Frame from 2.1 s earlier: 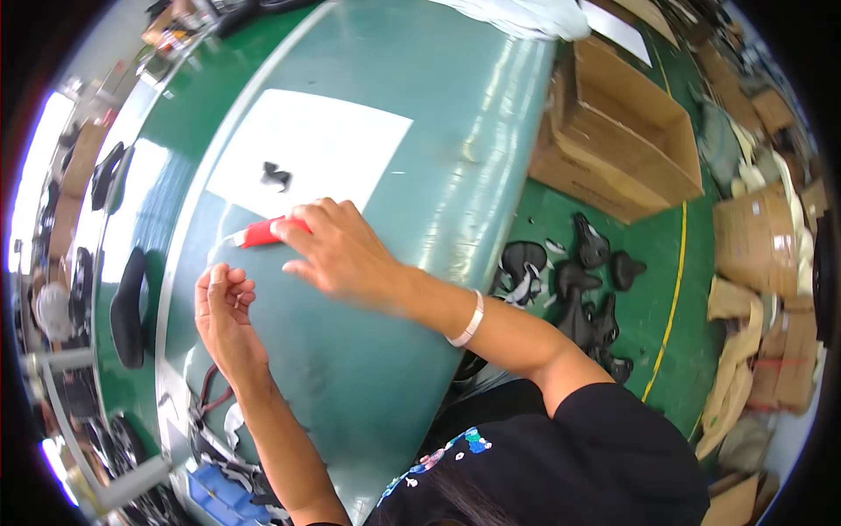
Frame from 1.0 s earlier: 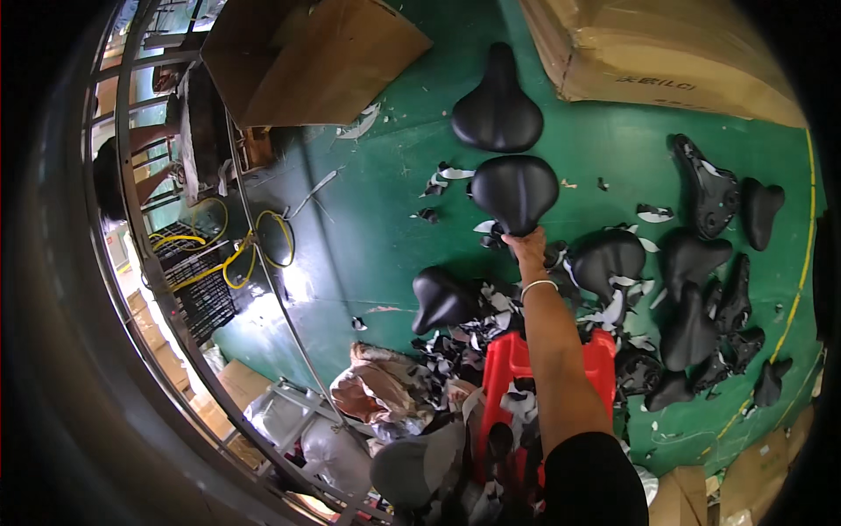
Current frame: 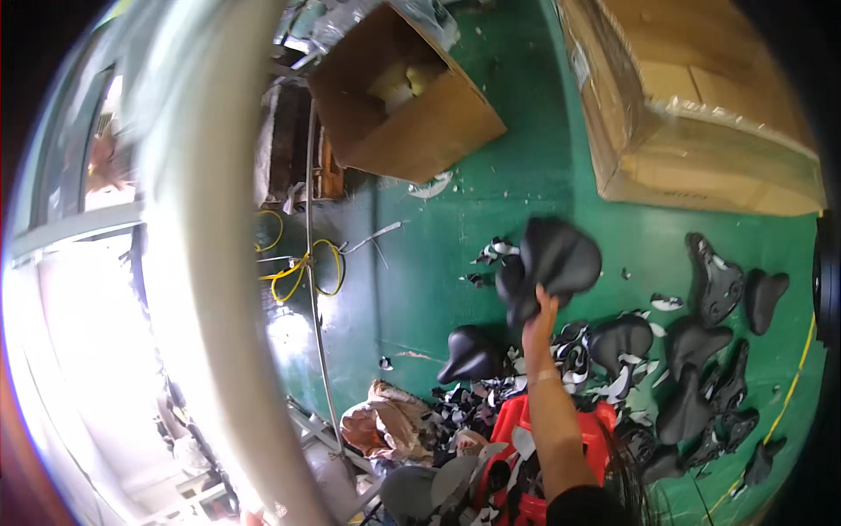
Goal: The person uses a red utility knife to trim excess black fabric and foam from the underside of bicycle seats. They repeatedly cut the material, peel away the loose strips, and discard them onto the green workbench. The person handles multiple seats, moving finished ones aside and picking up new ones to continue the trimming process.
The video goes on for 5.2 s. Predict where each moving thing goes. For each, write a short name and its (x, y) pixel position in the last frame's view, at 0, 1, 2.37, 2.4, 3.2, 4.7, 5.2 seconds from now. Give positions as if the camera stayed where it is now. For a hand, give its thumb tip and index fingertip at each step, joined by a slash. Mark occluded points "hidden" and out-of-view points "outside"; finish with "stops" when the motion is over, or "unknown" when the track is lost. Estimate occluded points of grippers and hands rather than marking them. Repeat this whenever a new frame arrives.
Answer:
red utility knife: outside outside (155, 352) (155, 352) (202, 519) outside outside
black bicycle seat: (559, 259) (122, 428) (152, 460) stops
black bicycle seat: (516, 283) (221, 412) (202, 476) stops
black bicycle seat: hidden (175, 256) (175, 256) (175, 256) (219, 393) outside outside
left hand: outside/(289, 480) outside outside outside outside outside outside
right hand: (543, 289)/(547, 282) (158, 484)/(165, 441) (155, 346)/(150, 324) (155, 345)/(151, 326) (208, 494)/(203, 487) outside outside

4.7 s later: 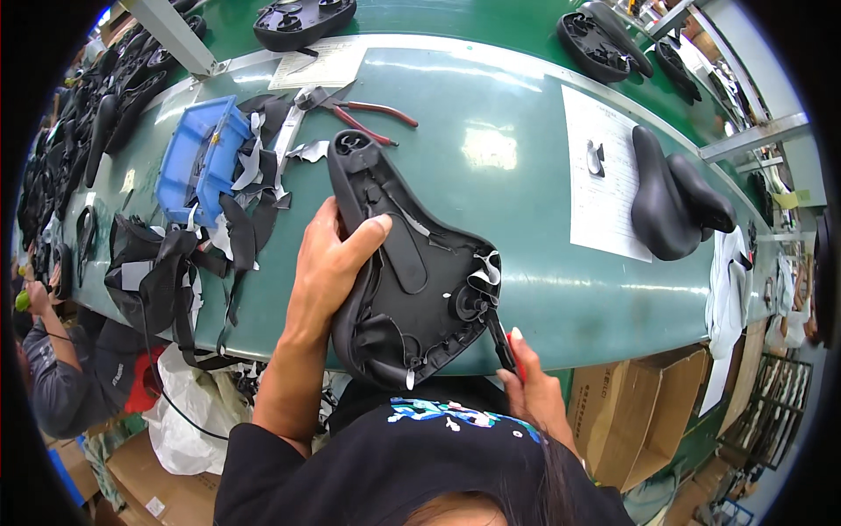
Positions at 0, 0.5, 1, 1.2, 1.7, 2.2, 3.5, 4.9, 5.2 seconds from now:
red utility knife: (506, 348) (552, 217) (512, 266) (524, 298) (510, 262) (505, 228) (536, 258) (521, 232) (597, 83)
black bicycle seat: (407, 276) (434, 288) (432, 300) (436, 294) (436, 294) (408, 267) (446, 296) (418, 296) (350, 37)
black and white fabric strip: hidden (508, 238) (473, 259) (447, 240) (452, 171) (440, 159) (203, 274) (330, 208) (330, 208)
left hand: (383, 219)/(375, 208) (383, 256)/(346, 210) (480, 268)/(461, 269) (443, 221)/(442, 242) (453, 179)/(438, 172) (472, 153)/(457, 179) (112, 199)/(142, 264) (409, 230)/(385, 231) (305, 45)/(328, 55)
right hand: (508, 364)/(525, 322) (521, 232)/(541, 191) (538, 290)/(526, 245) (537, 331)/(531, 285) (522, 292)/(521, 246) (527, 260)/(524, 214) (559, 278)/(533, 240) (488, 272)/(524, 216) (579, 79)/(585, 82)

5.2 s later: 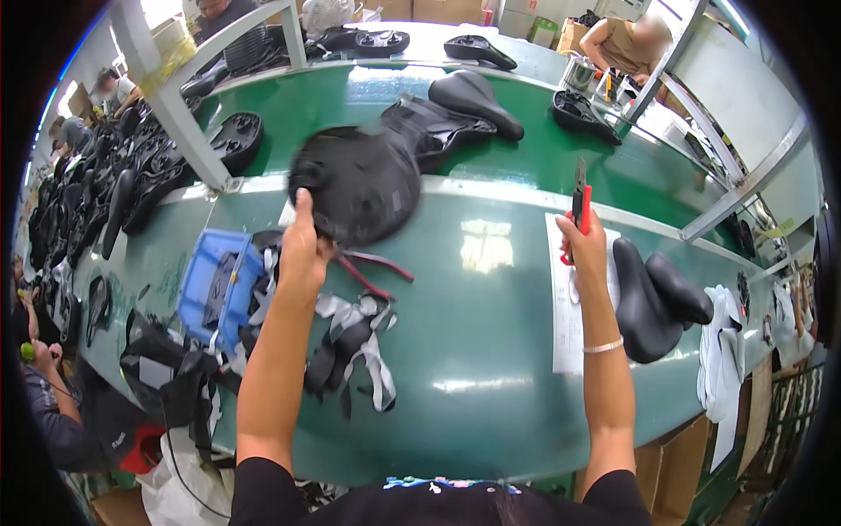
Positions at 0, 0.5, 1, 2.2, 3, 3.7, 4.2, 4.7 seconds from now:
red utility knife: (578, 214) (517, 131) (551, 321) (389, 407) (312, 384) (356, 375) stops
black bicycle seat: (355, 184) (318, 116) (318, 116) (318, 116) hidden hidden hidden hidden
black bicycle seat: (431, 131) (419, 132) (475, 279) (474, 291) stops
black bicycle seat: (473, 101) (463, 100) (557, 175) (557, 175) (557, 175) (554, 174) (539, 209) (539, 209)
clear plastic blade case: hidden hidden hidden hidden hidden hidden (314, 305) (306, 342)
left hand: (315, 192)/(335, 199) (384, 144)/(384, 153) (463, 348)/(463, 345) (368, 367)/(404, 383) (315, 334)/(329, 350) (326, 283)/(304, 270) (318, 325)/(298, 302) (307, 363)/(291, 336)
right hand: (562, 215)/(567, 215) (510, 126)/(514, 123) (557, 313)/(531, 302) (413, 399)/(403, 417) (339, 317)/(337, 318) (542, 206)/(574, 192) (379, 296)/(388, 279) (341, 322)/(355, 329)

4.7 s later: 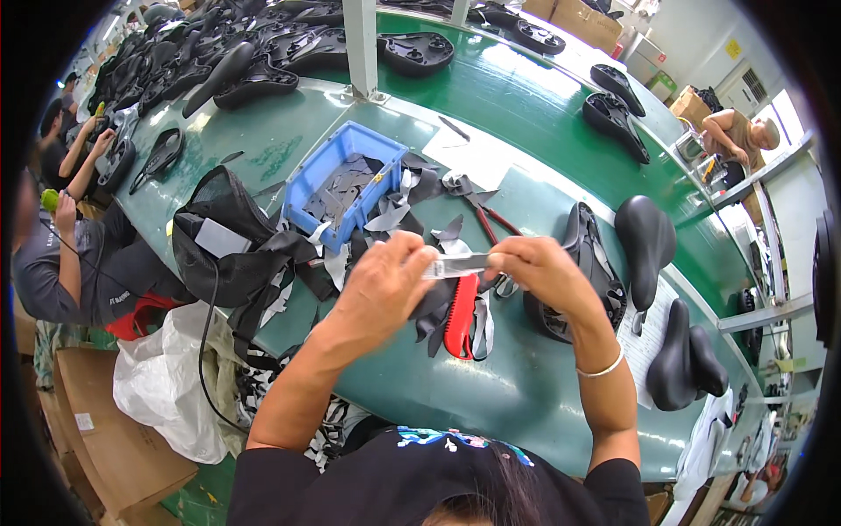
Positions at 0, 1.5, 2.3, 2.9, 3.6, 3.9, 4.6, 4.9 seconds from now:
red utility knife: (461, 316) (461, 316) (465, 306) (420, 271) (461, 286) (475, 287) (614, 141) (564, 86)
clear plastic blade case: (449, 266) (393, 236) stops
steel snap-off blade: (476, 263) (463, 250) (543, 255) (485, 339) (481, 311) hidden hidden hidden
left hand: (429, 286)/(435, 254) (473, 271)/(476, 270) (481, 299)/(454, 294) (418, 237)/(428, 239) (444, 250)/(462, 257) (455, 254)/(482, 262) (510, 247)/(514, 245) (516, 289)/(517, 291)
right hand: (491, 261)/(492, 272) (486, 295)/(480, 295) (554, 287)/(535, 298) (515, 359)/(508, 374) (522, 314)/(497, 289) (531, 324)/(508, 271) (588, 146)/(596, 139) (554, 99)/(565, 94)

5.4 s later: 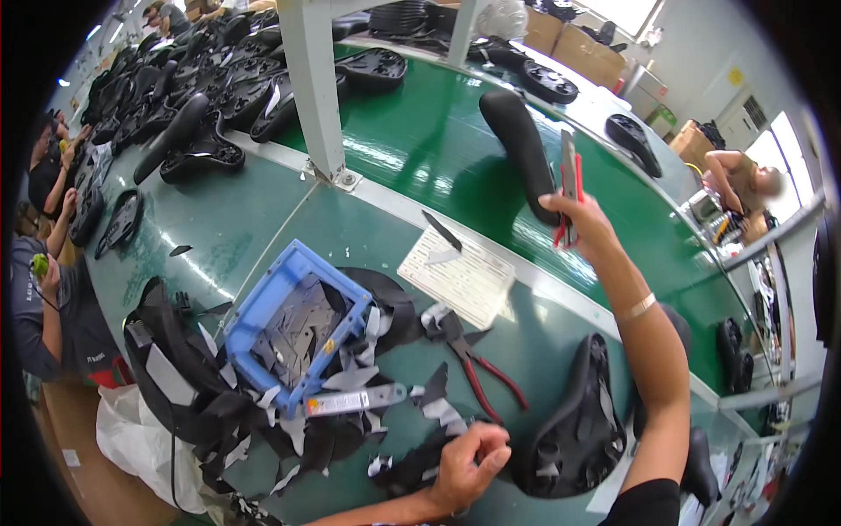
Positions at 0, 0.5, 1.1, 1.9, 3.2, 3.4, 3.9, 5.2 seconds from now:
red utility knife: (569, 188) (575, 512) (532, 514) (568, 499) outside (543, 498) outside outside
black bicycle seat with green sticker: (519, 149) outside outside outside (443, 514) outside outside outside
black and white fabric strip: hidden hidden outside outside (474, 458) (445, 513) (344, 489) (467, 507)
left hand: (509, 450)/(499, 435) (421, 446)/(398, 399) (466, 490)/(465, 455) (387, 505)/(364, 476) (480, 442)/(476, 442) (399, 495)/(450, 508) (362, 502)/(364, 502) (451, 513)/(448, 506)
right hand: (543, 200)/(552, 201) outside/(553, 508) outside/(523, 515) (526, 512)/(552, 485) outside (561, 505)/(544, 489) outside/(546, 524) outside/(532, 520)

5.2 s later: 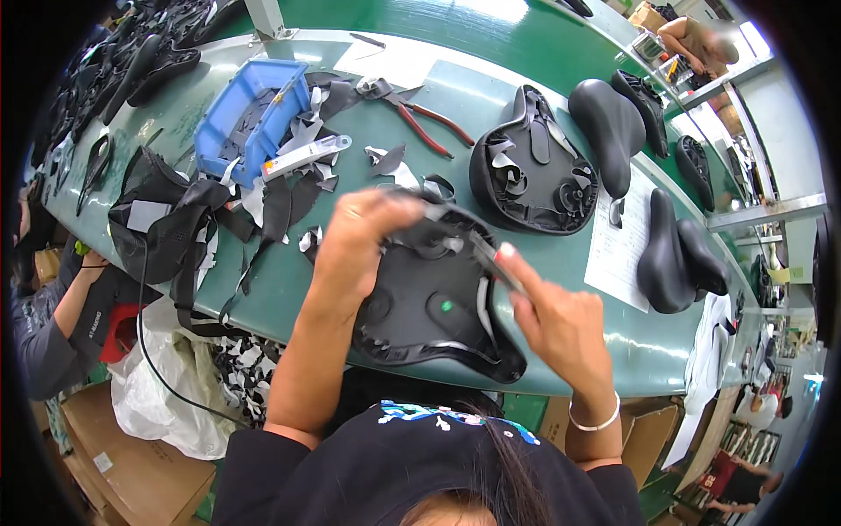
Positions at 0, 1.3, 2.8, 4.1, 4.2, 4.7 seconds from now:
red utility knife: (499, 270) (602, 77) (498, 353) (505, 294) (504, 272) (487, 255)
black bicycle seat with green sticker: (431, 300) outside hidden hidden hidden hidden
black bicycle seat with green sticker: (641, 108) (627, 87) (412, 286) (421, 293) stops
black and gray fabric strip: hidden hidden hidden (431, 216) (476, 190) (446, 153)
left hand: (403, 209)/(401, 210) (454, 152)/(449, 157) (382, 208)/(380, 206) (436, 184)/(440, 196) (462, 214)/(458, 210) (456, 155)/(428, 166)
right hand: (521, 297)/(513, 248) (593, 67)/(596, 74) (497, 369)/(510, 328) (512, 329)/(516, 283) (514, 304)/(516, 259) (499, 292)/(499, 244)

